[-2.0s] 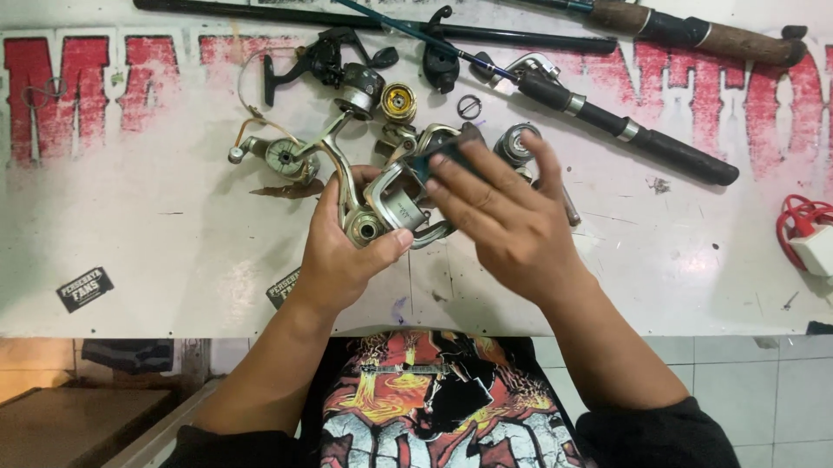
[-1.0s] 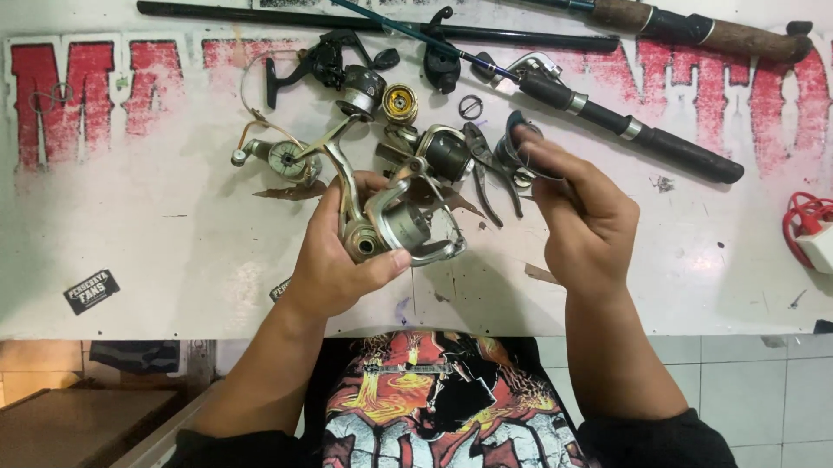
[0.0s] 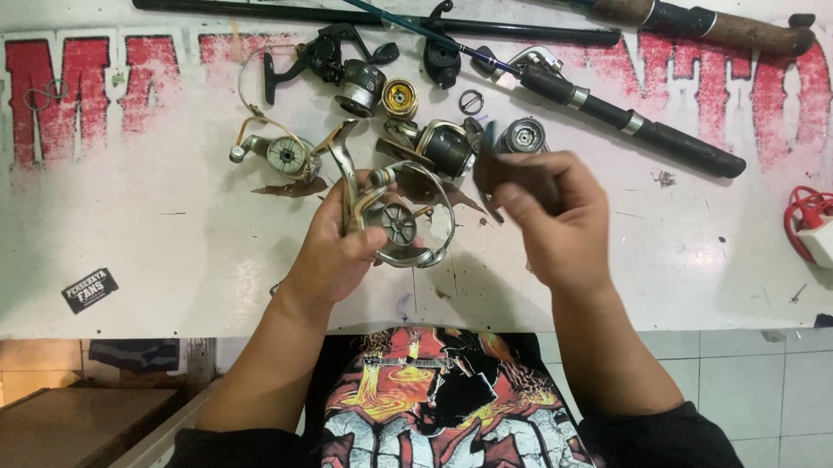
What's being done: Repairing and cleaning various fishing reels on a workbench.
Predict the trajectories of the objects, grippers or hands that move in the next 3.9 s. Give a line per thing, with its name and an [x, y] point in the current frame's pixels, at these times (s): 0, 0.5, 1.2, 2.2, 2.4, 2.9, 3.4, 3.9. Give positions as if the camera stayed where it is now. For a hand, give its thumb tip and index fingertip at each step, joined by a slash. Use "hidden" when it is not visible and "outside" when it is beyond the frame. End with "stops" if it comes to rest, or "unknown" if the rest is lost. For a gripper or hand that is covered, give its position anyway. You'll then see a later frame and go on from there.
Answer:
silver spinning reel body without spool: [387, 218] [390, 209] [387, 186] [398, 190] [399, 194] [399, 192] [388, 198] [390, 208]
folded brown and blue sandpaper: [513, 179] [521, 177] [491, 183] [458, 220] [459, 220] [460, 218] [488, 205] [498, 210]
left hand: [390, 239]/[387, 182] [374, 202]/[376, 174] [384, 203]/[364, 144] [393, 207]/[381, 167] [402, 221]/[384, 165] [407, 221]/[378, 172] [413, 225]/[374, 172] [416, 234]/[380, 185]
right hand: [502, 190]/[521, 174] [514, 189]/[526, 178] [487, 213]/[508, 179] [460, 229]/[447, 203] [463, 232]/[446, 203] [465, 228]/[447, 200] [477, 222]/[488, 189] [489, 225]/[506, 194]

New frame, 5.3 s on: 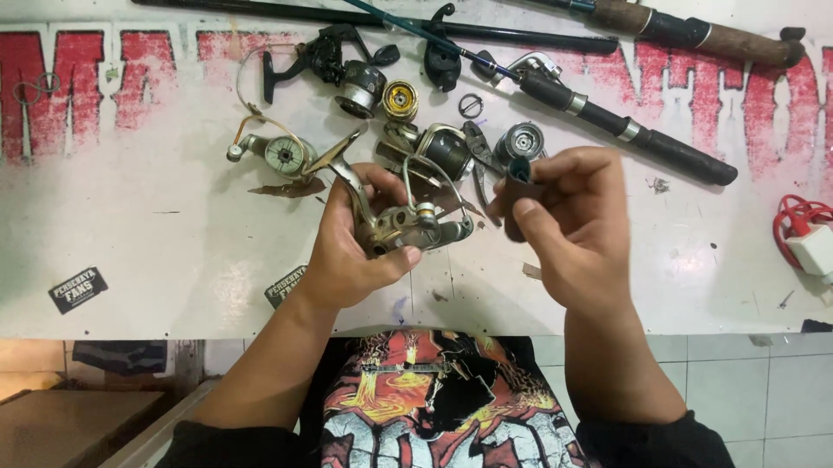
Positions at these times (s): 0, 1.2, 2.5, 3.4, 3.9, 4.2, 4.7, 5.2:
silver spinning reel body without spool: [397, 225] [409, 219] [404, 229] [402, 229] [408, 225] [412, 235] [399, 222] [383, 213]
folded brown and blue sandpaper: [521, 202] [500, 210] [471, 229] [496, 219] [508, 215] [511, 204] [544, 202] [532, 232]
left hand: [413, 248]/[392, 191] [403, 211]/[403, 166] [427, 256]/[402, 174] [433, 254]/[400, 173] [436, 259]/[408, 172] [438, 267]/[429, 210] [416, 237]/[409, 201] [408, 224]/[389, 193]
right hand: [523, 202]/[549, 179] [459, 208]/[457, 201] [463, 244]/[453, 219] [462, 240]/[459, 211] [457, 231]/[460, 215] [471, 223]/[461, 166] [484, 206]/[483, 190] [474, 231]/[476, 226]

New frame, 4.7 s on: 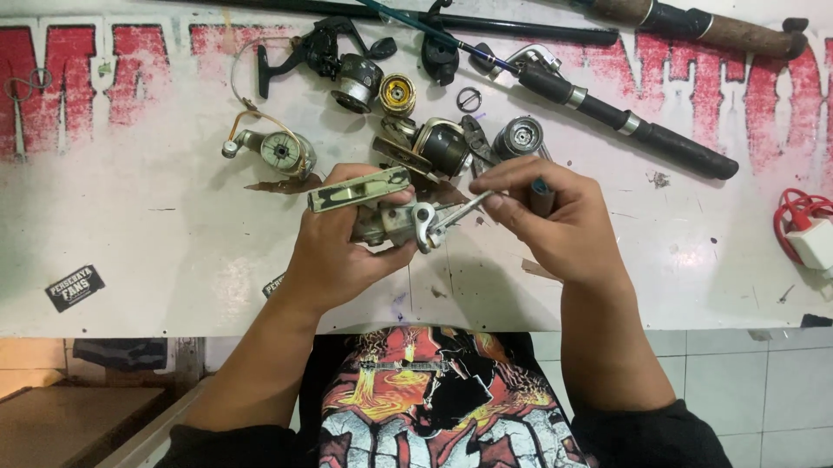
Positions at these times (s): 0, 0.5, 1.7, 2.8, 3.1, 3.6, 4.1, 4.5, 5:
silver spinning reel body without spool: [394, 218] [378, 209] [396, 212] [424, 225] [421, 226] [406, 205] [419, 195] stops
folded brown and blue sandpaper: [540, 198] [528, 227] [539, 216] [518, 199] [510, 202] [526, 191] [484, 237] [476, 225] [470, 231]
left hand: [411, 234]/[404, 198] [404, 220]/[383, 190] [407, 211]/[396, 195] [448, 245]/[435, 175] [450, 244]/[437, 195] [420, 221]/[420, 195] [428, 206]/[420, 191] [431, 192]/[423, 193] [423, 194]/[415, 195]
right hand: [479, 201]/[479, 185] [470, 227]/[472, 222] [475, 204]/[485, 186] [472, 199]/[471, 188] [467, 206]/[462, 192] [525, 219]/[538, 164] [457, 220]/[460, 196] [461, 198]/[461, 184] [448, 206]/[454, 189]

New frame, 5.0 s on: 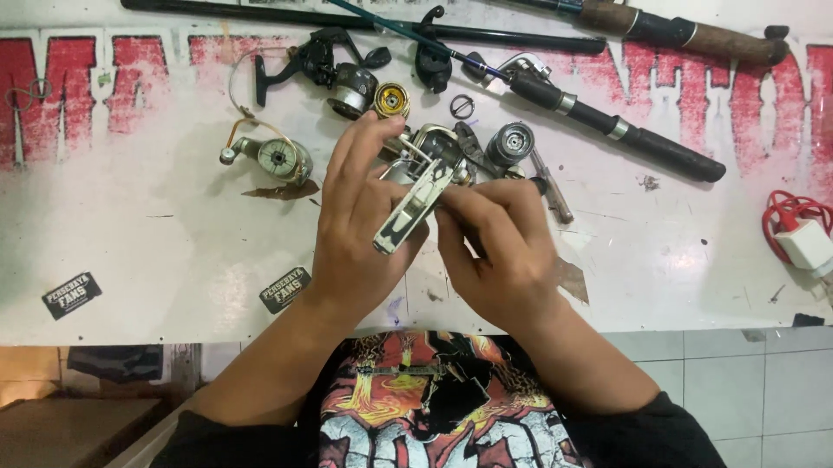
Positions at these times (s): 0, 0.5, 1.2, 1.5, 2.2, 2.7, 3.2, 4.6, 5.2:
silver spinning reel body without spool: [419, 192] [403, 188] [394, 186] [399, 193] [405, 188] [396, 193] [399, 199] [405, 217] [406, 207]
folded brown and blue sandpaper: [466, 231] [445, 213] [469, 228] [446, 224] [428, 213] [482, 233] [511, 206] [507, 221] [514, 207]
left hand: [419, 195]/[411, 196] [404, 192]/[395, 181] [395, 197]/[390, 177] [409, 194]/[391, 198] [420, 197]/[397, 183] [406, 194]/[396, 177] [413, 212]/[404, 194] [399, 196]/[404, 167] [402, 198]/[405, 166]
right hand: [444, 207]/[450, 190] [440, 224]/[433, 205] [452, 218]/[459, 199] [430, 210]/[430, 188] [431, 227]/[429, 205] [458, 220]/[464, 196] [497, 206]/[495, 189] [457, 218]/[470, 210] [499, 210]/[489, 176]

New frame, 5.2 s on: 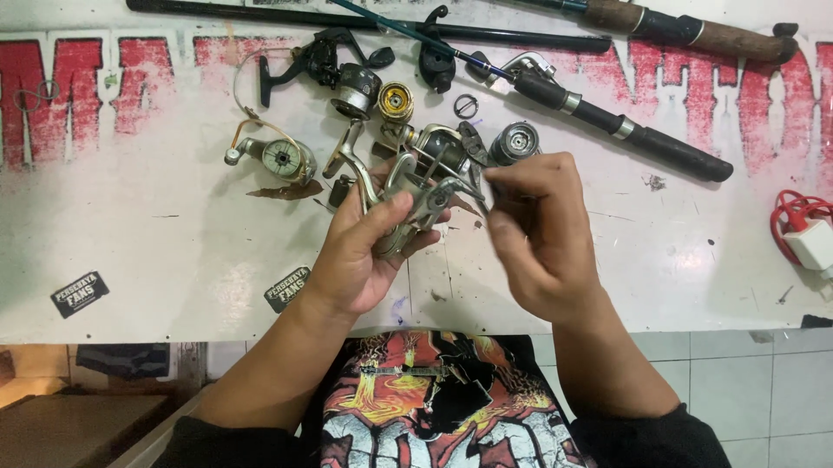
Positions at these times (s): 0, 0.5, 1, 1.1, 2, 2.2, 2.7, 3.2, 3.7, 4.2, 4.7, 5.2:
silver spinning reel body without spool: [409, 208] [407, 201] [407, 195] [407, 197] [405, 186] [405, 193] [396, 187] [395, 184] [388, 185] [389, 188] [387, 188] [397, 185]
folded brown and blue sandpaper: [517, 208] [453, 203] [457, 196] [455, 202] [448, 204] [461, 195] [464, 200] [451, 199] [485, 199] [492, 208] [489, 193] [446, 174]
left hand: [404, 199]/[408, 167] [404, 192]/[399, 168] [405, 193]/[386, 148] [406, 197]/[387, 157] [399, 188]/[384, 152] [407, 195]/[397, 150] [390, 178]/[393, 135] [390, 177]/[391, 142] [375, 171]/[395, 147] [375, 177]/[390, 152] [376, 178]/[383, 149] [388, 179]/[390, 154]
right hand: [502, 211]/[492, 177] [453, 214]/[448, 199] [461, 209]/[451, 198] [463, 212]/[456, 202] [454, 217]/[438, 218] [462, 206]/[459, 196] [464, 199]/[468, 184] [446, 194]/[439, 190] [483, 199]/[510, 179] [486, 205]/[513, 197] [506, 185]/[516, 165] [445, 192]/[446, 174]

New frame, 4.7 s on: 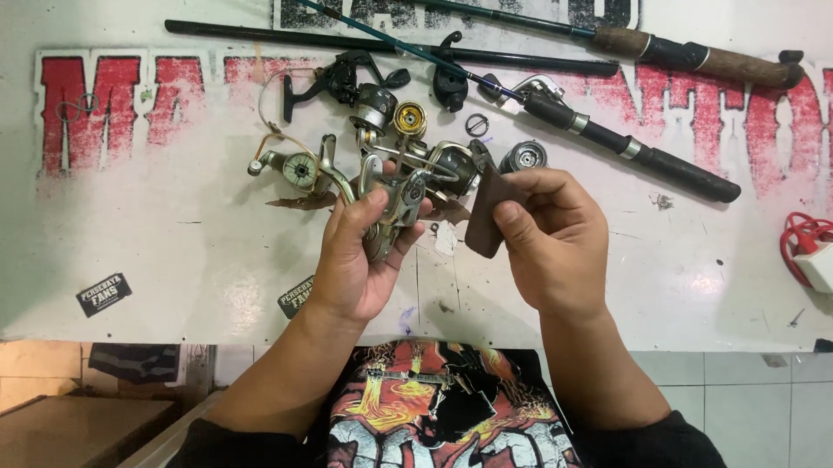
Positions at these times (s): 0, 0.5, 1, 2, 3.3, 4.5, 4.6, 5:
silver spinning reel body without spool: [392, 204] [401, 202] [403, 207] [408, 206] [409, 210] [403, 215] [405, 217] [403, 227]
folded brown and blue sandpaper: [489, 211] [446, 193] [456, 199] [466, 203] [468, 204] [553, 212] [494, 209] [498, 208]
left hand: [381, 195]/[390, 167] [392, 196]/[395, 172] [397, 200]/[398, 174] [399, 202]/[403, 175] [401, 205]/[404, 176] [391, 204]/[408, 175] [401, 216]/[402, 169] [419, 265]/[401, 186]
right hand: [505, 203]/[515, 184] [445, 210]/[445, 193] [450, 210]/[432, 213] [463, 208]/[439, 216] [464, 218]/[442, 224] [532, 198]/[532, 187] [506, 222]/[498, 208] [511, 206]/[508, 179]

